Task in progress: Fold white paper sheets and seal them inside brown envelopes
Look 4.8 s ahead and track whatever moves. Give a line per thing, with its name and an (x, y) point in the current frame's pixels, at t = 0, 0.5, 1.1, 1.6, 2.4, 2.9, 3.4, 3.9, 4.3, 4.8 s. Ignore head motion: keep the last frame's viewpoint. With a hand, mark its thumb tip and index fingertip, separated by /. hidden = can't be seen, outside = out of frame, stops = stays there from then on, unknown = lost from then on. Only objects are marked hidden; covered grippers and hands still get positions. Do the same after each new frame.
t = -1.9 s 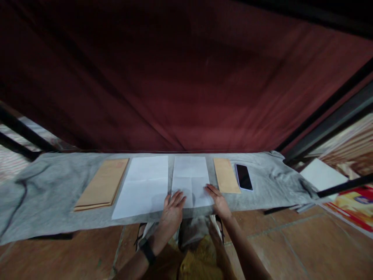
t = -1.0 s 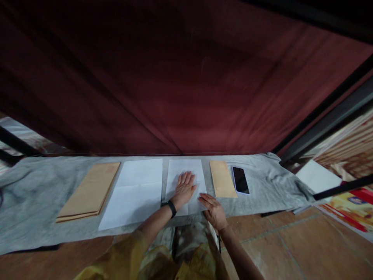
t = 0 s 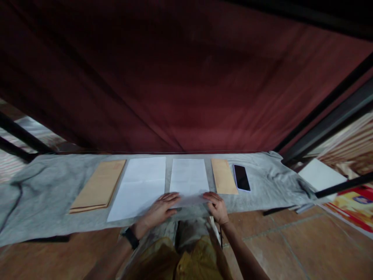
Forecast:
white paper sheet: (189, 181) (189, 188) (190, 183) (190, 186) (191, 200) (191, 190) (191, 195) (188, 195) (188, 193) (190, 187)
left hand: (175, 213)/(182, 200) (173, 202)/(174, 206) (175, 187)/(173, 192) (175, 196)/(174, 199) (176, 213)/(180, 208) (176, 199)/(177, 198) (171, 205)/(179, 199) (165, 209)/(178, 204) (176, 206)/(182, 200) (179, 197)/(181, 193)
right hand: (209, 202)/(202, 198) (210, 205)/(206, 202) (208, 188)/(206, 193) (210, 192)/(209, 198) (204, 212)/(202, 209) (206, 201)/(204, 197) (209, 205)/(203, 201) (206, 206)/(201, 199) (205, 202)/(201, 197) (205, 197)/(203, 200)

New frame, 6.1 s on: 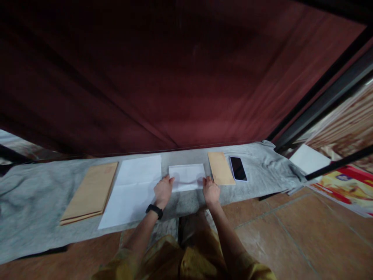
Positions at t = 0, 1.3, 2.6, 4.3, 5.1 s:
white paper sheet: (187, 177) (187, 176) (186, 178) (187, 182) (189, 185)
left hand: (172, 179)/(168, 181) (181, 184)/(182, 176) (187, 193)/(186, 182) (178, 190)/(172, 184) (177, 194)/(179, 187)
right hand: (205, 180)/(206, 182) (205, 177)/(207, 178) (194, 189)/(198, 178) (198, 183)/(197, 182) (185, 183)/(182, 175)

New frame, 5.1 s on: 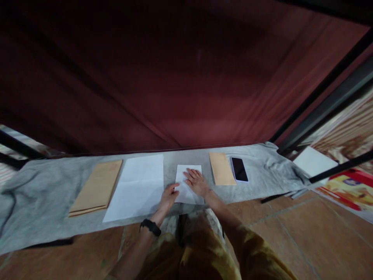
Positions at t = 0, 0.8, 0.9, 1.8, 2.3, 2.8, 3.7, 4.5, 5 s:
white paper sheet: (189, 184) (188, 185) (188, 185) (189, 179) (188, 178) stops
left hand: (178, 192)/(180, 186) (181, 194)/(179, 188) (181, 194)/(179, 189) (177, 187)/(177, 191) (176, 181)/(175, 182) stops
right hand: (186, 182)/(184, 174) (206, 201)/(197, 194) (203, 203)/(197, 196) (201, 184)/(200, 187) (201, 179)/(201, 180) (202, 178)/(202, 179) (201, 174)/(203, 175) (197, 180)/(196, 174) (195, 180)/(195, 173)

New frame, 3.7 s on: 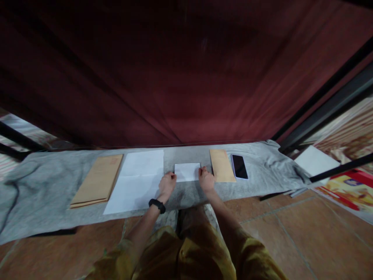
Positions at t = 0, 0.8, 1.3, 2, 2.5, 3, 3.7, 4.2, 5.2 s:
left hand: (174, 176)/(175, 177) (175, 175)/(175, 177) (175, 175)/(174, 177) (192, 185)/(192, 175) (189, 191)/(184, 178) (188, 190)/(184, 178) (180, 174)/(181, 174) (177, 181)/(177, 176) (181, 180)/(183, 174)
right hand: (201, 170)/(203, 172) (197, 176)/(196, 170) (194, 176)/(195, 169) (195, 177)/(195, 169) (199, 177)/(202, 169) (199, 174)/(199, 171) (197, 180)/(196, 177) (203, 178)/(203, 171) (194, 183)/(194, 174)

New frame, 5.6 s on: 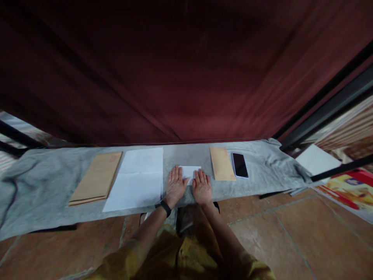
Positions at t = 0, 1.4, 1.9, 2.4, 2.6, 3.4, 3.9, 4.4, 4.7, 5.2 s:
left hand: (186, 179)/(181, 169) (178, 189)/(182, 182) (181, 190)/(183, 189) (181, 189)/(184, 181) (182, 185)/(181, 175) (188, 186)/(181, 172) (184, 186)/(182, 177) (182, 180)/(183, 172) (182, 181)/(182, 171) (182, 188)/(181, 176)
right hand: (194, 181)/(195, 172) (192, 179)/(193, 169) (192, 178)/(192, 169) (185, 183)/(184, 174) (186, 182)/(185, 173) (193, 180)/(196, 170) (194, 181)/(197, 171) (188, 178)/(187, 170) (187, 178)/(187, 169) (185, 180)/(188, 169)

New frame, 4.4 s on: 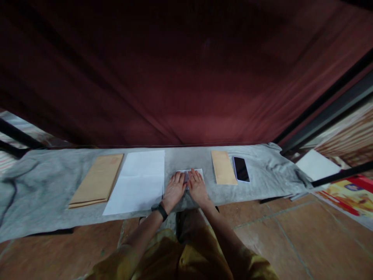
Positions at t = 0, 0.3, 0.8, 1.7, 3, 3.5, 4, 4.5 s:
left hand: (184, 183)/(184, 176) (184, 184)/(184, 174) (184, 191)/(182, 180) (187, 203)/(181, 188) (186, 206)/(181, 190) (187, 209)/(183, 191) (194, 214)/(192, 192) (193, 213)/(192, 191)
right hand: (189, 181)/(189, 173) (189, 181)/(189, 172) (186, 184)/(189, 173) (191, 184)/(192, 174) (196, 190)/(199, 179) (190, 193)/(189, 183) (193, 194)/(194, 183) (198, 193)/(200, 182)

